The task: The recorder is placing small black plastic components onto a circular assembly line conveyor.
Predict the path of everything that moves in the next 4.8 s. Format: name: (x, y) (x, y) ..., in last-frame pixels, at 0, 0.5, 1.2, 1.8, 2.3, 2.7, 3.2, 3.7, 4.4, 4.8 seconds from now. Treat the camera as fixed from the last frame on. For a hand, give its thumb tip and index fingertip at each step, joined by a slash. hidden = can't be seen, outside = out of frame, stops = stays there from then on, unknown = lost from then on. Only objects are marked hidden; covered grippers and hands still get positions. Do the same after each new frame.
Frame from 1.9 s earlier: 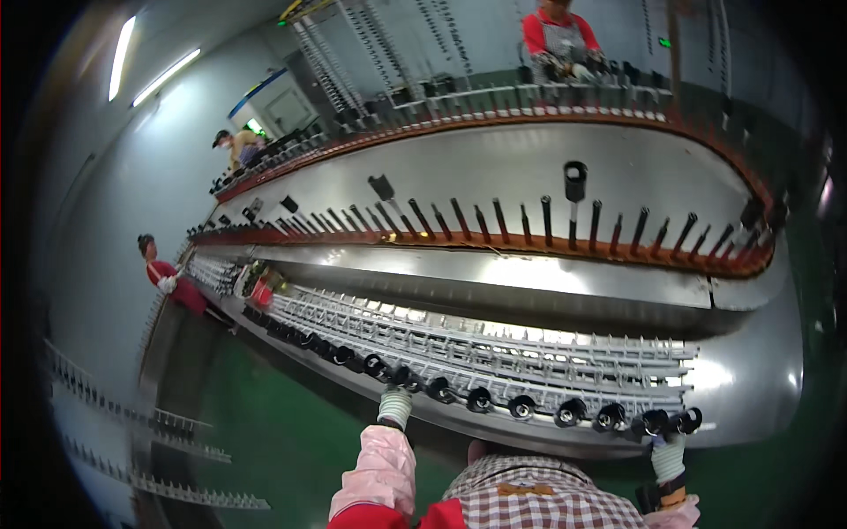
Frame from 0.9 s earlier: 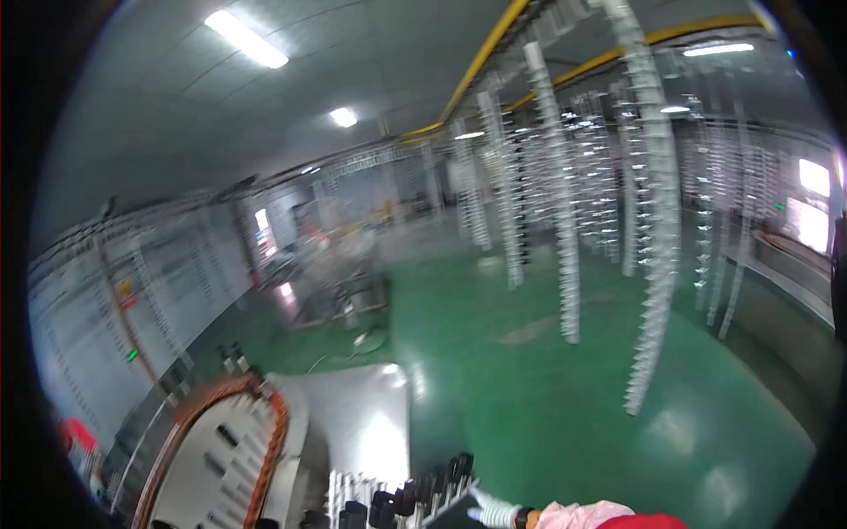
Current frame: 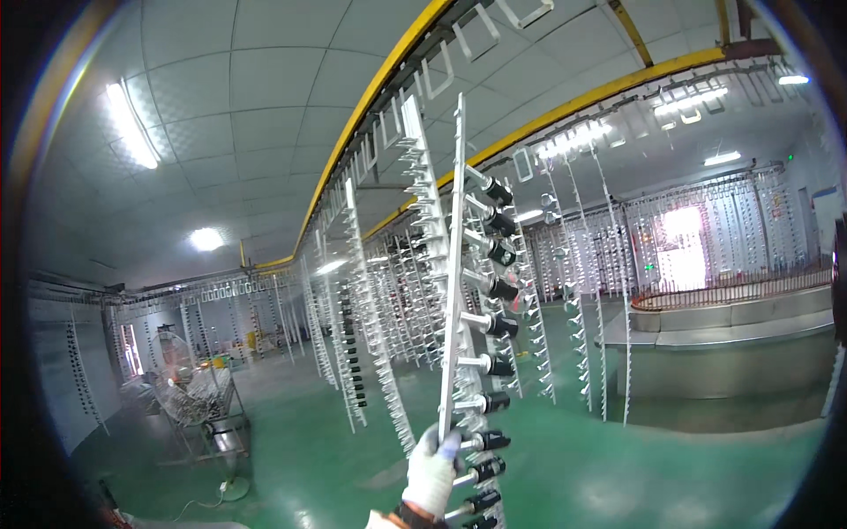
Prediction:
long metal peg rack: (449, 384) (468, 314) (441, 313) (417, 461) hidden hidden hidden hidden hidden hidden
left hand: (459, 435)/(457, 428) (472, 333)/(475, 329) (440, 331)/(440, 324) (383, 443)/(383, 436) unknown

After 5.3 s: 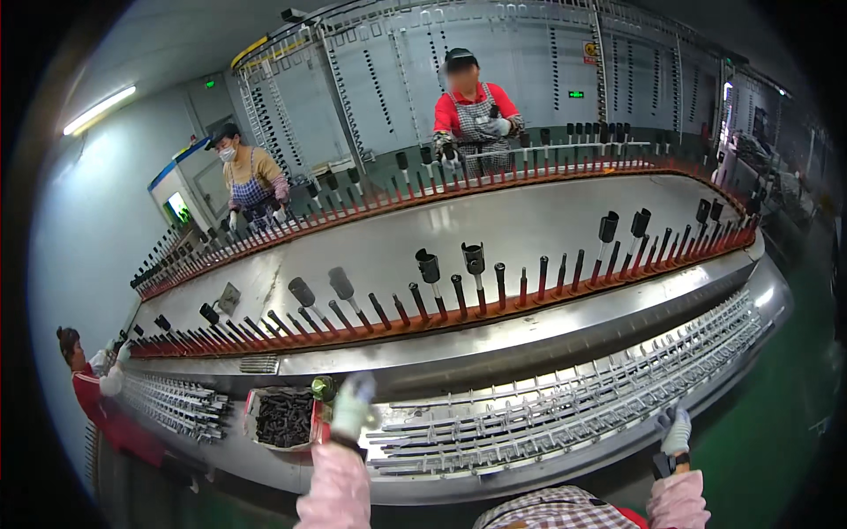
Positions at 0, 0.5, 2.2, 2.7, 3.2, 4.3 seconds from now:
long metal peg rack: (582, 446) (624, 447) (683, 400) stops
black plastic cup part: (341, 282) (327, 298) (484, 503) (506, 495) (451, 503) hidden
black plastic cup part: (427, 266) (427, 266) (474, 471) (505, 464) (499, 462) hidden
black plastic cup part: hidden hidden (567, 452) (551, 452) (531, 448) hidden
black plastic cup part: hidden hidden (585, 477) (605, 458) (568, 435) hidden
black plastic cup part: hidden hidden hidden hidden (639, 234) (558, 247)
left hand: (375, 382)/(374, 374) (338, 289)/(339, 290) (494, 468)/(495, 462) (505, 473)/(498, 464) (483, 474)/(474, 461) (544, 280)/(530, 274)
right hand: (681, 405)/(674, 404) (710, 346)/(709, 340) (558, 445)/(548, 448) (566, 451)/(564, 439) (551, 453)/(547, 449) (649, 369)/(642, 349)

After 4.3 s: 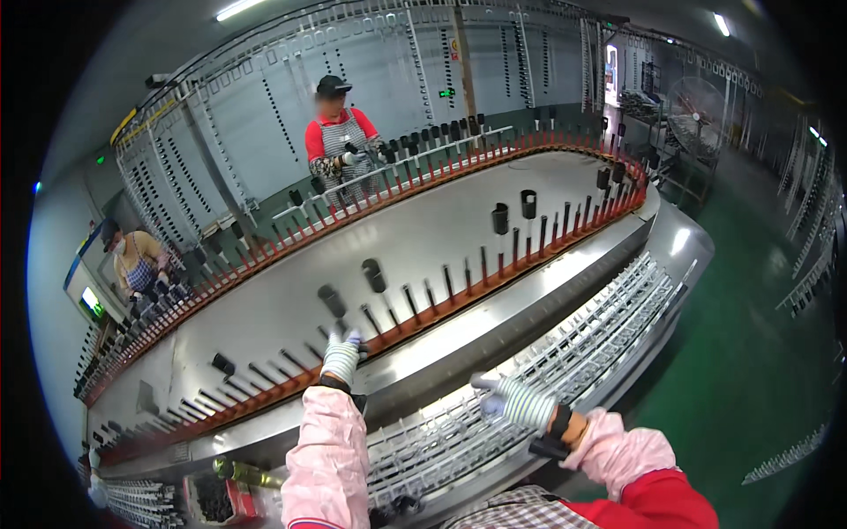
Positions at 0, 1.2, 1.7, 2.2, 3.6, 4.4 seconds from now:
long metal peg rack: (556, 430) (556, 430) (556, 430) (556, 430) (625, 364) (593, 390)
black plastic cup part: (332, 302) (401, 348) (469, 487) (448, 468) hidden hidden
black plastic cup part: (500, 218) (570, 193) (557, 444) (536, 448) hidden hidden
black plastic cup part: hidden (556, 183) (519, 447) (468, 450) hidden hidden
black plastic cup part: hidden hidden hidden hidden (607, 201) (637, 354)
black plastic cup part: hidden hidden hidden hidden (631, 172) (632, 322)
left hand: (350, 329)/(341, 323) (302, 445)/(289, 435) (460, 481)/(469, 469) (456, 462)/(453, 464) (492, 485)/(491, 491) (488, 462)/(485, 464)
right hand: (484, 408)/(473, 383) (549, 206)/(552, 201) (511, 431)/(499, 439) (511, 447)/(503, 439) (590, 198)/(588, 196) (602, 350)/(593, 353)

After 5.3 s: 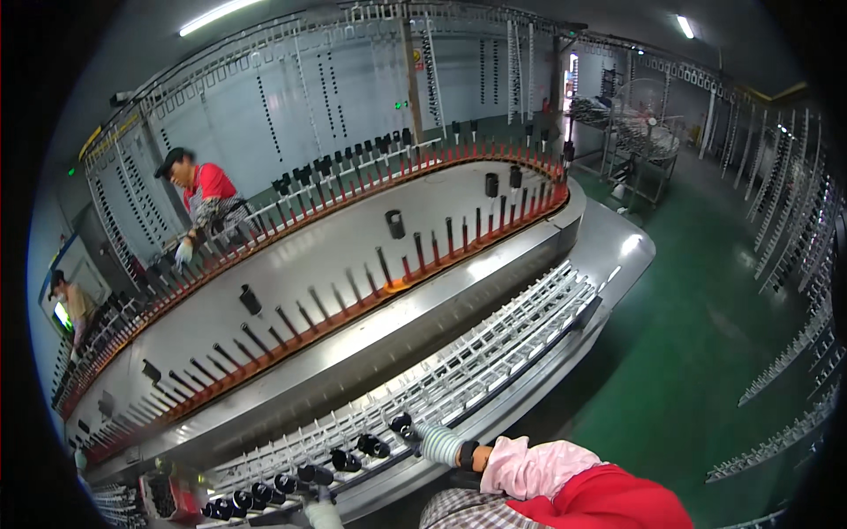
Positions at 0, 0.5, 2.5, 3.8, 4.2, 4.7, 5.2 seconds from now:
long metal peg rack: (437, 436) (477, 410) (473, 428) (495, 392) (521, 384) (514, 393) (496, 410)
black plastic cup part: (402, 425) (397, 444) hidden hidden hidden hidden hidden
black plastic cup part: (491, 185) (491, 185) (537, 317) (491, 375) stops
black plastic cup part: hidden hidden (510, 327) (467, 393) stops
black plastic cup part: hidden hidden hidden (498, 196) (462, 203) (536, 195) (564, 288)
black plastic cup part: hidden hidden hidden hidden (559, 175) (532, 184) (548, 266)
left hand: (315, 492)/(309, 492) (404, 459)/(390, 452) (379, 470)/(383, 462) (415, 441)/(408, 445) (412, 458)/(411, 461) (414, 460)/(407, 464) (410, 465)/(405, 468)
right hand: (405, 443)/(397, 429) (435, 359)/(426, 351) (505, 322)/(492, 330) (499, 249)/(498, 240) (460, 224)/(458, 219) (527, 204)/(527, 203) (540, 273)/(529, 280)

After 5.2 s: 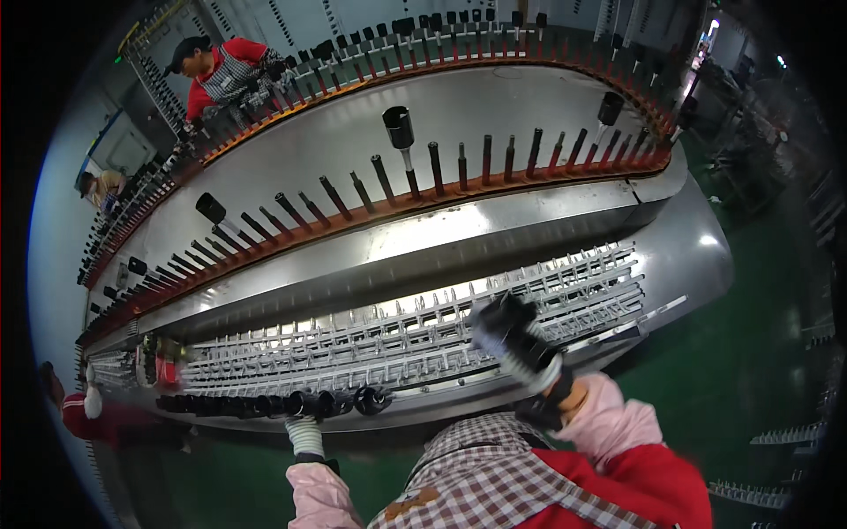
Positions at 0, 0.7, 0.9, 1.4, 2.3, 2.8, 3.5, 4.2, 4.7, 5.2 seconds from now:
long metal peg rack: (423, 390) (428, 371) (437, 377) (486, 380) (543, 369) (535, 382) (513, 355) (523, 352) (558, 359) (540, 376)
black plastic cup part: (529, 352) (459, 352) (468, 355) (458, 391) (458, 391) (458, 391) (458, 391) (458, 391) hidden hidden
black plastic cup part: (504, 316) (430, 378) (430, 378) (430, 378) (430, 378) (430, 378) (430, 378) hidden hidden hidden
black plastic cup part: hidden (702, 117) (702, 117) (702, 117) (682, 142) (729, 206) (629, 341) (613, 333) stops
black plastic cup part: hidden hidden hidden hidden (669, 126) (685, 191) (577, 341) stops
black plastic cup part: hidden hidden hidden hidden hidden hidden (767, 142) (767, 142) (745, 126) (732, 133)
black plastic cup part: hidden hidden hidden hidden hidden hidden hidden hidden (732, 127) (714, 114)
left hand: (312, 397)/(307, 397) (306, 376)/(308, 376) (315, 390)/(316, 385) (408, 402)/(396, 406) (411, 419)/(389, 408) (465, 386)/(464, 381) (462, 365)/(460, 363) (472, 371)/(462, 361) (475, 387)/(466, 378) (479, 382)/(474, 373)
right hand: (497, 310)/(480, 305) (458, 379)/(454, 365) (466, 380)/(461, 371) (615, 166)/(626, 151) (659, 149)/(659, 146) (674, 210)/(664, 199) (601, 336)/(597, 330) (666, 175)/(671, 161) (667, 118)/(663, 116) (699, 127)/(698, 128)

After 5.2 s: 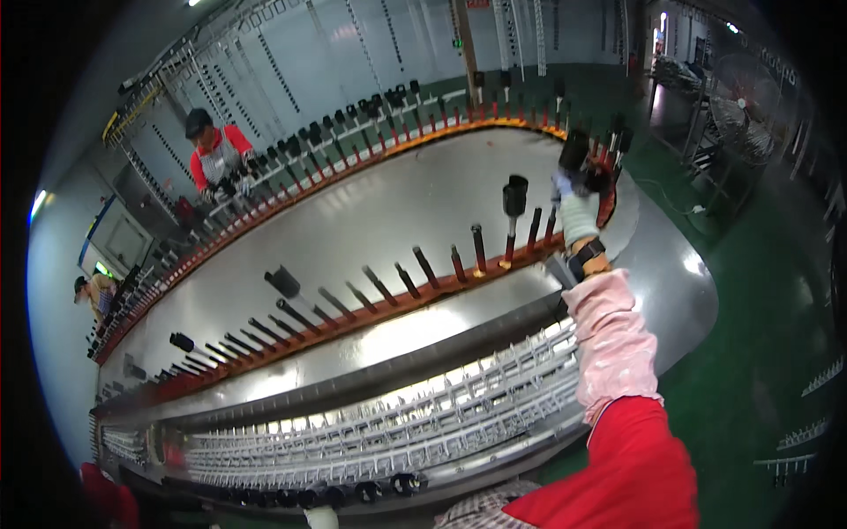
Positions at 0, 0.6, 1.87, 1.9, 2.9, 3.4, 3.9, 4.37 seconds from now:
long metal peg rack: (397, 492) (418, 459) (500, 412) (494, 418) (522, 379) (544, 336) (664, 274) (811, 239)
black plastic cup part: (594, 176) (535, 440) (563, 378) (563, 378) (563, 378) (563, 378) hidden hidden
black plastic cup part: (573, 149) (507, 410) (530, 392) (530, 392) (530, 392) (530, 392) hidden hidden
black plastic cup part: hidden hidden (614, 155) (614, 155) (651, 278) (691, 233) hidden hidden
left hand: (329, 494)/(326, 486) (343, 469)/(343, 469) (444, 443)/(433, 443) (433, 447)/(424, 448) (489, 399)/(481, 398) (454, 390)/(440, 399) unknown
right hand: (560, 177)/(563, 179) (530, 405)/(517, 413) (616, 190)/(620, 177) (604, 188)/(608, 176) (639, 300)/(635, 298) (675, 254)/(678, 262) (675, 306)/(680, 300) (764, 377)/(767, 373)

